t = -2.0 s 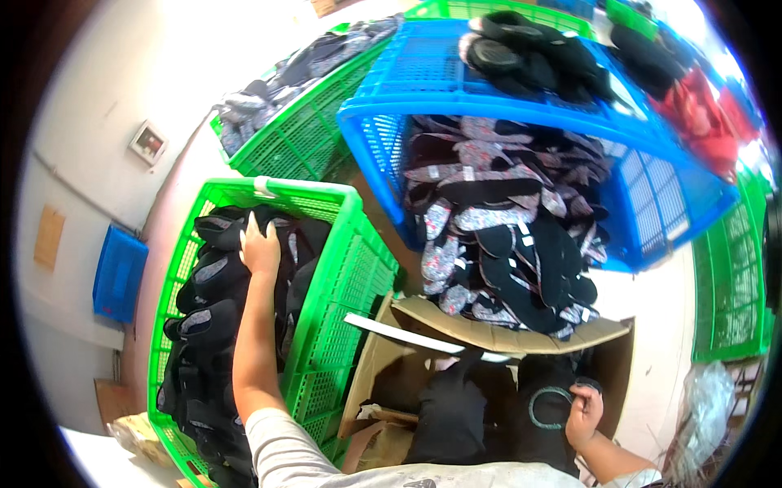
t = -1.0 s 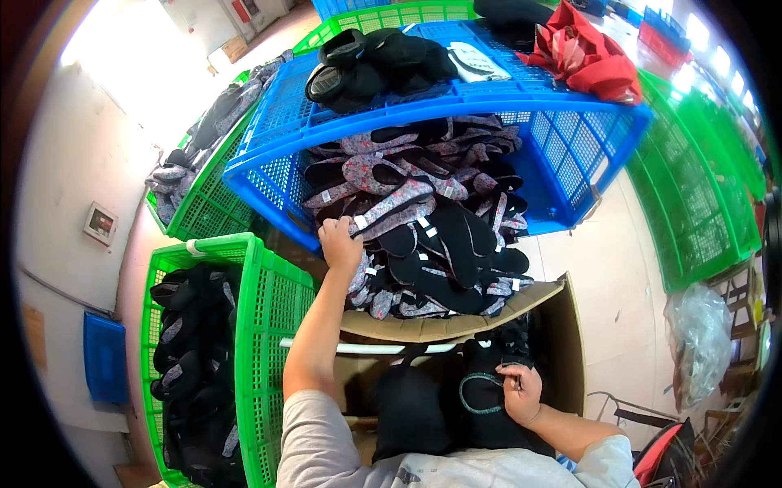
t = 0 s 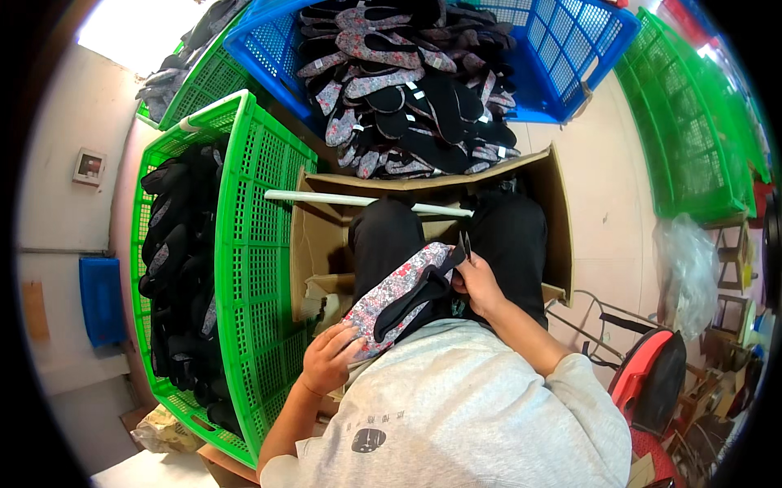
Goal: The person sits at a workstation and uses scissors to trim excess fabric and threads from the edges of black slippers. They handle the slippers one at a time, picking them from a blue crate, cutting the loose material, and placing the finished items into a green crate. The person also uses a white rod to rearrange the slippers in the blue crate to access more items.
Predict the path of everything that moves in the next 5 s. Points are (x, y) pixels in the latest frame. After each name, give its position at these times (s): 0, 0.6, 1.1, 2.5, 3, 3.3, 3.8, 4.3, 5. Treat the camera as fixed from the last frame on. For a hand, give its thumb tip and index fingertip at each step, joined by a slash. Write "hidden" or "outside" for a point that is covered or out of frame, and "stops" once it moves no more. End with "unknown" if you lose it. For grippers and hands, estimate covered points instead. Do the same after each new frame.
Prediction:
floral and black fabric slipper: (398, 296) (407, 304) (404, 299) (419, 275) (420, 276) (421, 275) (421, 274) (419, 274) (401, 300)
thread scissors with loop handle: (464, 249) (451, 258) (453, 259) (469, 274) (441, 297) (438, 297) (437, 293) (433, 289) (463, 265)
left hand: (348, 347)/(358, 342) (419, 287)/(425, 269) (404, 270)/(403, 270) (413, 297)/(412, 292) (414, 296)/(414, 294) (415, 295)/(416, 292) (415, 294)/(414, 291) (413, 292)/(414, 288) (432, 219)/(432, 218)
right hand: (452, 253)/(444, 256) (438, 264)/(429, 259) (439, 262)/(432, 266) (485, 260)/(462, 264) (449, 299)/(444, 300) (442, 298)/(444, 301) (439, 294)/(442, 296) (434, 293)/(439, 296) (449, 274)/(449, 273)

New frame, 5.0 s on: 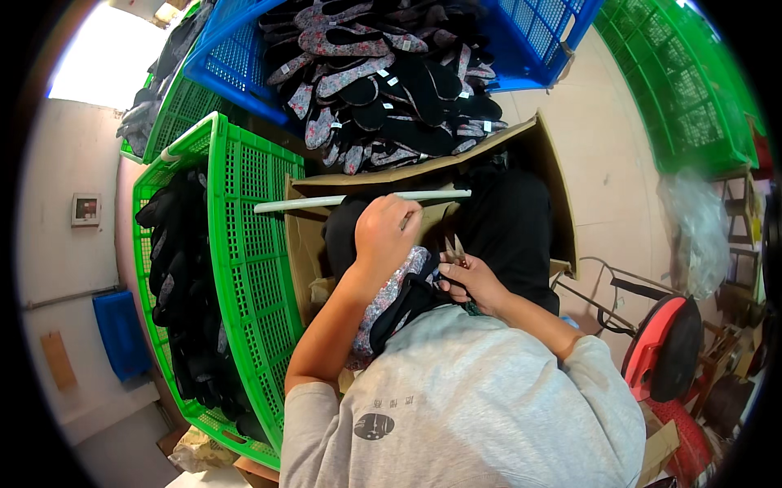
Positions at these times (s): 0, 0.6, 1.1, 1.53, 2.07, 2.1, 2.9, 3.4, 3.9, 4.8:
floral and black fabric slipper: (396, 300) (396, 294) (391, 305) (393, 302) (395, 300) (395, 300) (396, 303) (397, 300) (401, 291) (413, 293)
thread scissors with loop handle: (456, 255) (458, 254) (456, 243) (455, 241) (442, 278) (442, 278) (437, 266) (438, 265) (445, 265) (450, 267)
left hand: (415, 213)/(415, 213) (413, 225)/(414, 223) (420, 267)/(421, 264) (422, 263)/(415, 267) (424, 254)/(421, 260) (424, 254)/(421, 260) (430, 250)/(430, 256) (432, 251)/(429, 256) (440, 190)/(434, 193) (408, 281)/(425, 264)
right hand: (442, 266)/(443, 265) (437, 269)/(441, 271) (435, 256)/(441, 262) (456, 244)/(447, 251) (444, 283)/(444, 284) (443, 282)/(443, 283) (436, 271)/(438, 276) (435, 269)/(440, 275) (451, 267)/(446, 274) (457, 267)/(448, 272)

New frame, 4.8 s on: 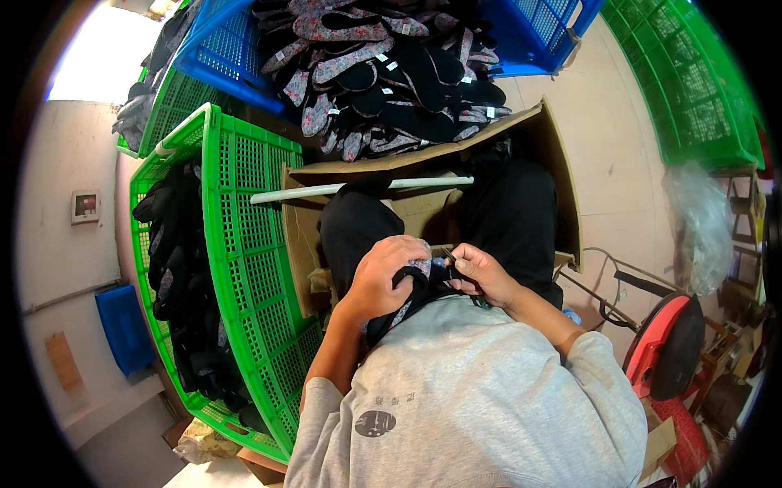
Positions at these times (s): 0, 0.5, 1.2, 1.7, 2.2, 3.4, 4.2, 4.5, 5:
floral and black fabric slipper: (413, 287) (418, 277) (411, 262) (412, 260) (411, 259) (401, 262) (406, 302) (418, 287) (391, 274)
thread scissors with loop handle: (451, 260) (443, 270) (427, 264) (428, 263) (436, 244) (422, 182) (426, 242) (406, 230) (428, 219)
left hand: (407, 275)/(425, 258) (412, 265)/(417, 256) (407, 256)/(409, 249) (407, 257)/(410, 248) (407, 256)/(409, 249) (391, 219)/(387, 192) (401, 278)/(412, 278) (394, 266)/(426, 263) (377, 255)/(380, 239)
right hand: (458, 260)/(449, 265) (443, 279)/(441, 270) (429, 275)/(429, 267) (428, 274)/(429, 269) (438, 252)/(437, 252) (425, 202)/(417, 180) (432, 275)/(414, 270) (397, 247)/(394, 249) (408, 234)/(406, 230)

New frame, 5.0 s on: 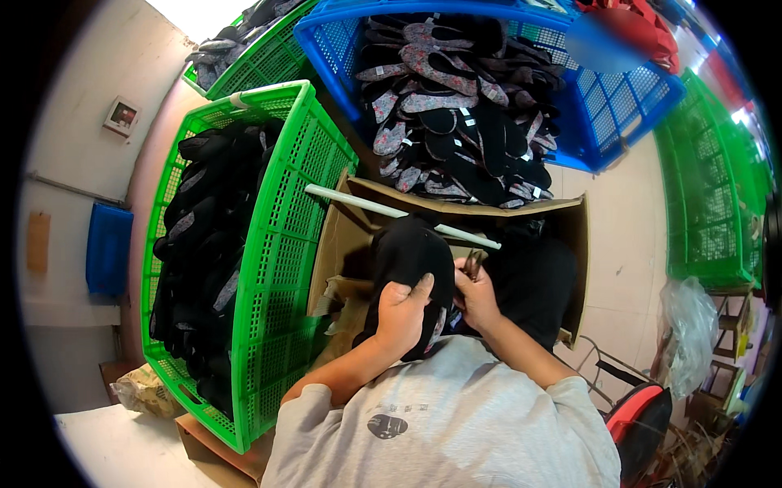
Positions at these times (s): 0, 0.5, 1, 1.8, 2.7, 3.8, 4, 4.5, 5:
floral and black fabric slipper: (430, 299) (425, 312) (428, 311) (421, 294) (424, 291) (377, 240) (378, 238) (380, 246) (384, 245)
thread scissors with loop handle: (473, 264) (463, 281) (468, 283) (462, 284) (470, 278) (489, 252) (486, 254) (463, 257) (459, 259)
left hand: (429, 278)/(435, 265) (422, 259)/(423, 252) (419, 254)/(421, 247) (403, 306)/(398, 292) (399, 282)/(392, 280) (359, 252)/(363, 244) (359, 250)/(365, 243) (384, 256)/(386, 251) (394, 256)/(394, 265)
right hand: (452, 270)/(451, 267) (442, 298)/(446, 284) (440, 298)/(453, 290) (437, 298)/(451, 292) (445, 289)/(455, 284) (468, 260)/(466, 257) (465, 262)/(463, 259) (462, 266)/(466, 250) (458, 268)/(465, 253)

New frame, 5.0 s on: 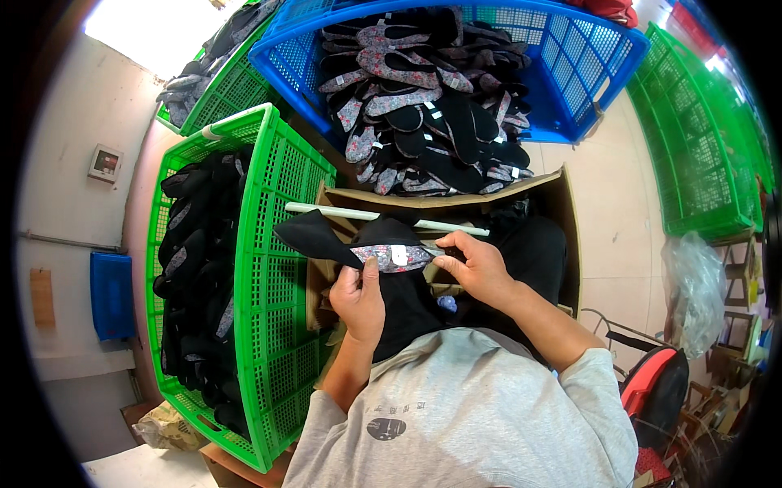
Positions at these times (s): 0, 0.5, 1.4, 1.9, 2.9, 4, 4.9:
floral and black fabric slipper: (360, 249) (360, 249) (362, 247) (359, 247) (366, 237) (419, 288) (404, 266)
thread scissors with loop handle: (436, 251) (435, 251) (466, 238) (460, 253) (448, 251) (433, 285) (417, 229)
left hand: (371, 259)/(373, 267) (376, 257)/(377, 268) (381, 256)/(381, 264) (375, 252)/(375, 272) (379, 251)/(377, 259) (408, 273)/(405, 271) (405, 289)/(397, 282)
right hand: (436, 260)/(442, 245) (434, 261)/(440, 246) (446, 244)/(455, 227) (439, 254)/(446, 250) (429, 261)/(427, 240) (428, 298)/(440, 282) (399, 251)/(412, 245)

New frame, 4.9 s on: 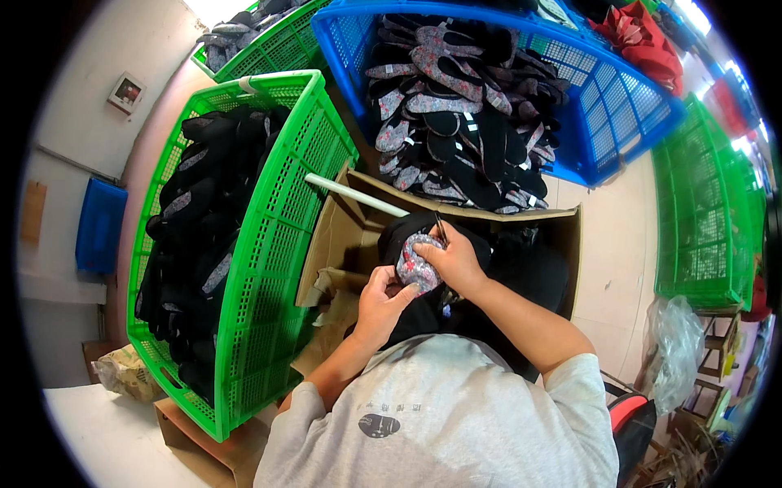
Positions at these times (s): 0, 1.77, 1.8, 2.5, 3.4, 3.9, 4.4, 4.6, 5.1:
floral and black fabric slipper: (418, 262) (410, 250) (410, 250) (409, 253) (413, 255) (413, 281) (417, 292) (415, 291) (421, 288)
thread scissors with loop handle: (440, 229) (442, 230) (442, 230) (456, 228) (441, 241) (449, 263) (437, 275) (444, 276) (510, 257)
left hand: (414, 285)/(407, 277) (381, 243)/(387, 233) (381, 242)/(386, 232) (402, 282)/(404, 251) (392, 246)/(397, 221) (382, 249)/(381, 244) (394, 241)/(391, 247) (394, 241)/(390, 247) (389, 247)/(385, 247)
right hand: (418, 247)/(431, 244) (422, 242)/(423, 250) (421, 242)/(422, 249) (440, 233)/(444, 219) (432, 251)/(436, 249) (436, 276)/(437, 250) (421, 286)/(427, 266) (423, 278)/(431, 268) (491, 248)/(491, 250)

